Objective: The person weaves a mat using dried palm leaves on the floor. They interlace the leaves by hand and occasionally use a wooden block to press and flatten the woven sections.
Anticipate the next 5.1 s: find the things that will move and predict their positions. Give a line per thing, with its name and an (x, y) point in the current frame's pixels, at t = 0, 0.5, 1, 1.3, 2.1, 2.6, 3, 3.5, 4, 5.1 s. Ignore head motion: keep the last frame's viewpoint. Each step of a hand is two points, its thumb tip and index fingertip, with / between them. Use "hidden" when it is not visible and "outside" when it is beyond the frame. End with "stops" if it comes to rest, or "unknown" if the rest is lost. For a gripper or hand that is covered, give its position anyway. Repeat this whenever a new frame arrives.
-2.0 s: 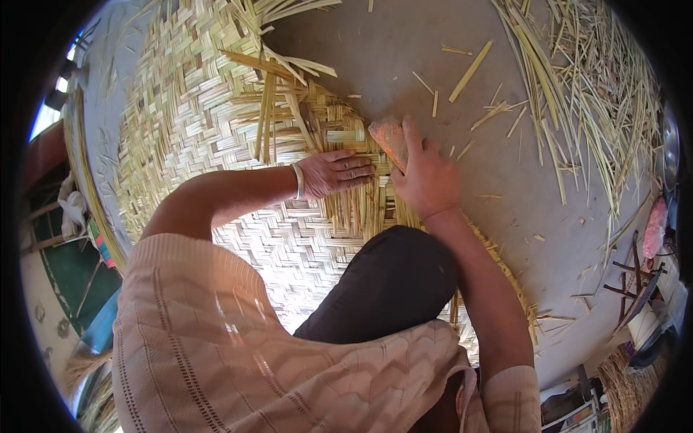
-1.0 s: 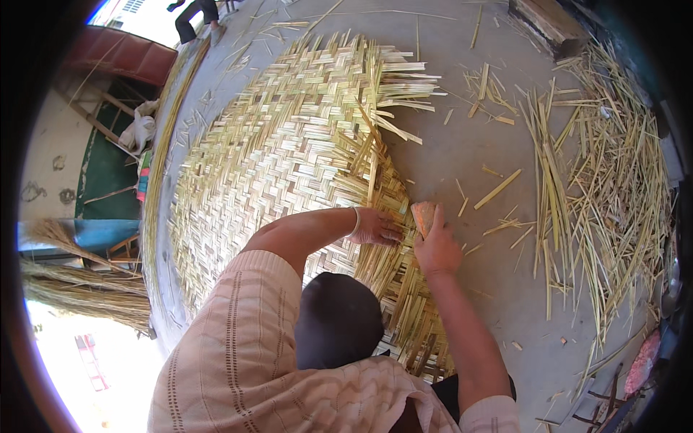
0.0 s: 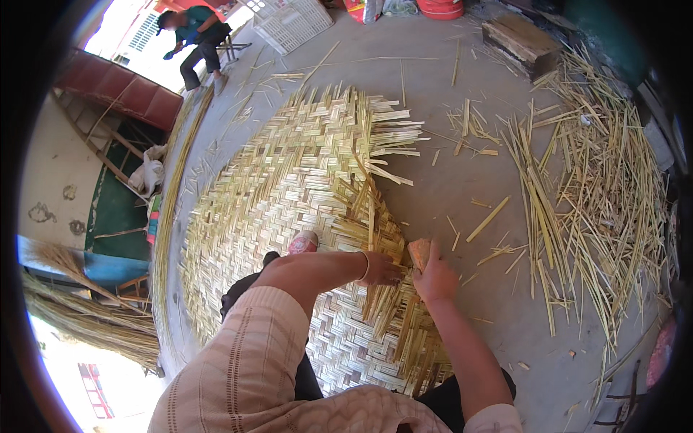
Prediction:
reddish brick block: (419, 252) (426, 260) (435, 262) (438, 265) (443, 254) (394, 234) (391, 234) (402, 224) (397, 163) (375, 160)
woven palm leaf mat: (309, 222) (309, 222) (309, 222) (309, 222) (337, 229) (341, 247) (341, 250) (343, 252) (335, 239) (316, 222)
left hand: (373, 283)/(395, 283) (388, 290)/(399, 289) (423, 244)/(469, 231) (419, 147)/(431, 118) (342, 200)/(379, 189) (326, 215)/(356, 214) (331, 216)/(360, 216) (334, 214)/(361, 214) (336, 217)/(361, 218) (335, 220)/(360, 221)
right hand: (419, 271)/(437, 236) (424, 279)/(446, 247) (432, 276)/(448, 243) (432, 284)/(456, 249) (435, 268)/(462, 244) (392, 256)/(409, 226) (388, 252)/(410, 221) (397, 241)/(418, 218) (386, 178)/(414, 150) (367, 178)/(388, 145)

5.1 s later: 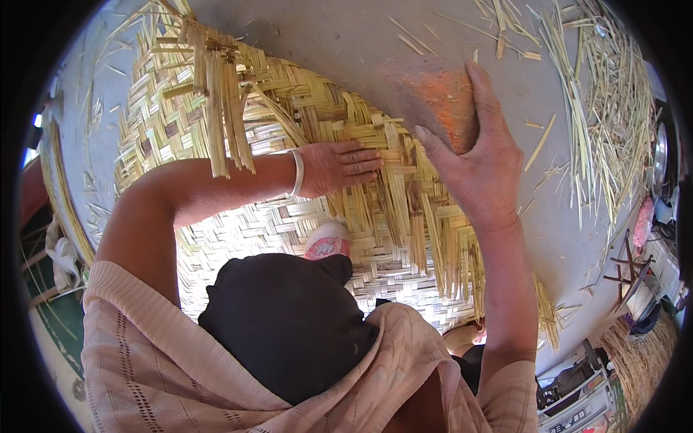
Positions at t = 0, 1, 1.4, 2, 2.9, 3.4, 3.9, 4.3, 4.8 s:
reddish brick block: (439, 103) (374, 107) (372, 109) (375, 106) (393, 106) (402, 105) (342, 77) (302, 92) (294, 41)
woven palm leaf mat: (314, 208) (272, 150) (252, 132) (211, 151) (277, 141) (266, 128) (280, 161) (276, 149) (280, 152)
left hand: (333, 185)/(376, 172) (340, 162)/(356, 175) (344, 186)/(377, 176) (342, 186)/(368, 173) (422, 6)/outside (283, 48)/(282, 31) (230, 115)/(276, 85) (242, 116)/(284, 92) (243, 121)/(285, 94)
right hand: (427, 138)/(464, 74) (365, 142)/(378, 96) (384, 148)/(392, 96) (378, 136)/(387, 84) (401, 129)/(410, 89) (408, 127)/(427, 92) (368, 115)/(396, 62) (327, 131)/(338, 78) (323, 79)/(341, 15)

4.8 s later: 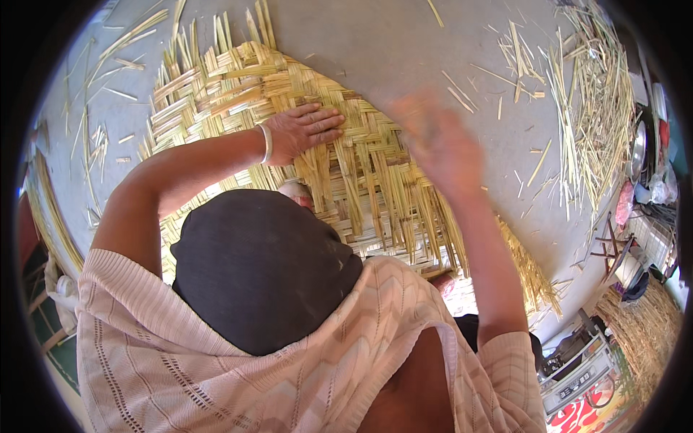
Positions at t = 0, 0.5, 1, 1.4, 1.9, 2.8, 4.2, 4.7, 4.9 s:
reddish brick block: (417, 121) (331, 24) (277, 38) (237, 43) (290, 18) (228, 24) stops
woven palm leaf mat: (325, 179) (305, 175) (280, 192) (274, 201) (273, 209) (227, 165) (246, 190) (253, 186) (261, 184)
left hand: (297, 154)/(340, 130) (302, 156)/(345, 132) (311, 157)/(352, 135) (317, 158)/(357, 138) (333, 157)/(359, 137) (261, 104)/(237, 69) (224, 91)/(210, 74) (256, 77)/(240, 55) (258, 78)/(242, 54)
right hand: (408, 137)/(426, 81) (384, 79)/(423, 17) (342, 78)/(370, 25) (308, 77)/(307, 29) (349, 43)/(378, 3) (271, 15)/(263, 33) (243, 88)/(247, 52) (252, 72)/(242, 48) (310, 32)/outside

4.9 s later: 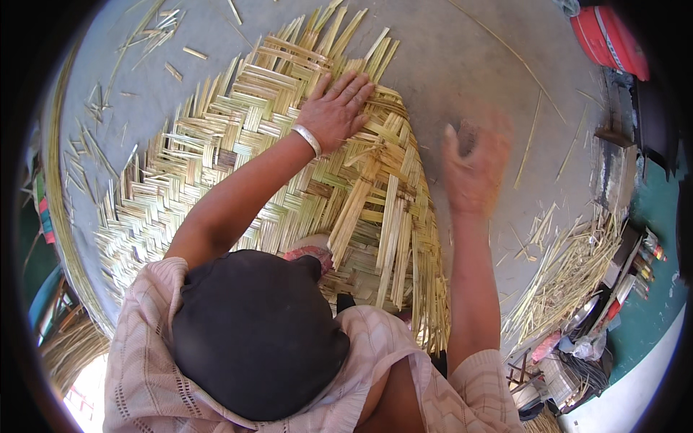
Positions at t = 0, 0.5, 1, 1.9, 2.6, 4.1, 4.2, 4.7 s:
reddish brick block: (468, 143) (508, 116) (430, 93) hidden (480, 150) stops
woven palm leaf mat: (292, 206) hidden hidden (303, 201) (291, 209) (279, 188) stops
right hand: (447, 135)/(479, 108) (482, 127)/(541, 96) (432, 118)/(456, 68) (448, 124)/(464, 93) (369, 115)/(382, 89) (339, 131)/(369, 102) (338, 134)/(368, 102) (335, 135)/(365, 104)

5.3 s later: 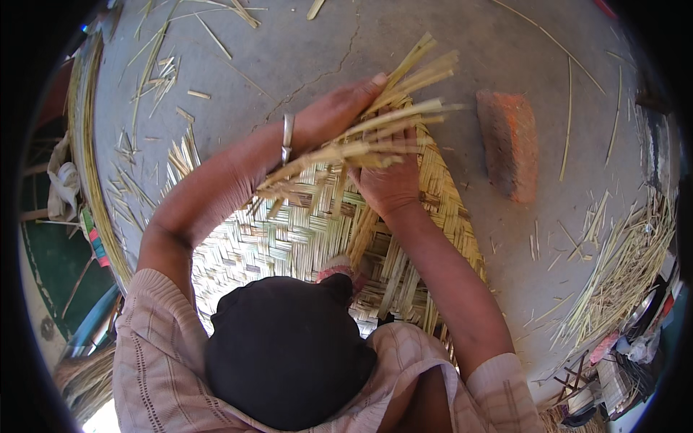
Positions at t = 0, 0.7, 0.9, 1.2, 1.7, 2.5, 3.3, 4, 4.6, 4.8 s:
reddish brick block: (508, 145) (508, 145) (508, 145) (506, 119) outside (250, 77) (327, 96) (368, 101) (528, 177) (525, 181)
woven palm leaf mat: (303, 227) (310, 187) (310, 192) (314, 187) (355, 241) (361, 245) (361, 243) (364, 238) (345, 236) (327, 241)
left hand: (384, 85)/(382, 86) (430, 159)/(421, 113) (435, 163)/(425, 116) (438, 164)/(432, 119) (439, 168)/(443, 131) (437, 168)/(446, 141) (435, 171)/(447, 147) (434, 172)/(450, 146) (433, 158)/(447, 122) (416, 125)/(406, 89)
right hand: (344, 160)/(367, 119) (320, 277)/(310, 252) (367, 284)/(352, 267) (494, 137)/(539, 105) (517, 53)/outside (313, 99)/(245, 54) (375, 94)/(329, 62) (406, 95)/(373, 50) (520, 178)/(554, 140) (520, 182)/(557, 159)

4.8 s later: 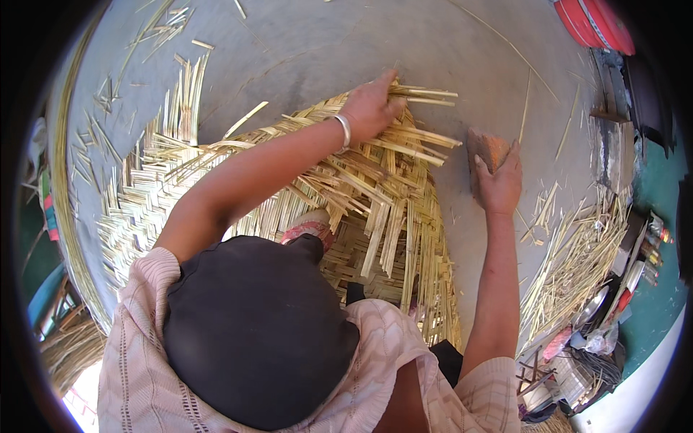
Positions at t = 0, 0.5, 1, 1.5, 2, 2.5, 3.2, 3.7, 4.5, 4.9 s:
reddish brick block: (486, 157) (490, 176) stops
woven palm leaf mat: (298, 200) (290, 201) (290, 197) (287, 194) (286, 195) (281, 195) (291, 190) (295, 185) (301, 179) (301, 180)
left hand: (398, 101)/(393, 73) (380, 85)/(386, 70) (377, 95)/(381, 74) (364, 99)/(378, 81) (361, 105)/(381, 80) (381, 122)/(379, 79) (376, 109)/(394, 67) (381, 98)/(397, 75) (383, 93)/(395, 80) (381, 89)/(391, 78)
right hand: (481, 160)/(514, 142) (440, 160)/(437, 152) (398, 146)/(388, 138) (367, 136)/(361, 130) (361, 146)/(360, 140) (328, 144)/(336, 129) (392, 139)/(399, 133) (351, 112)/(363, 96) (394, 102)/(394, 102) (386, 94)/(389, 84)

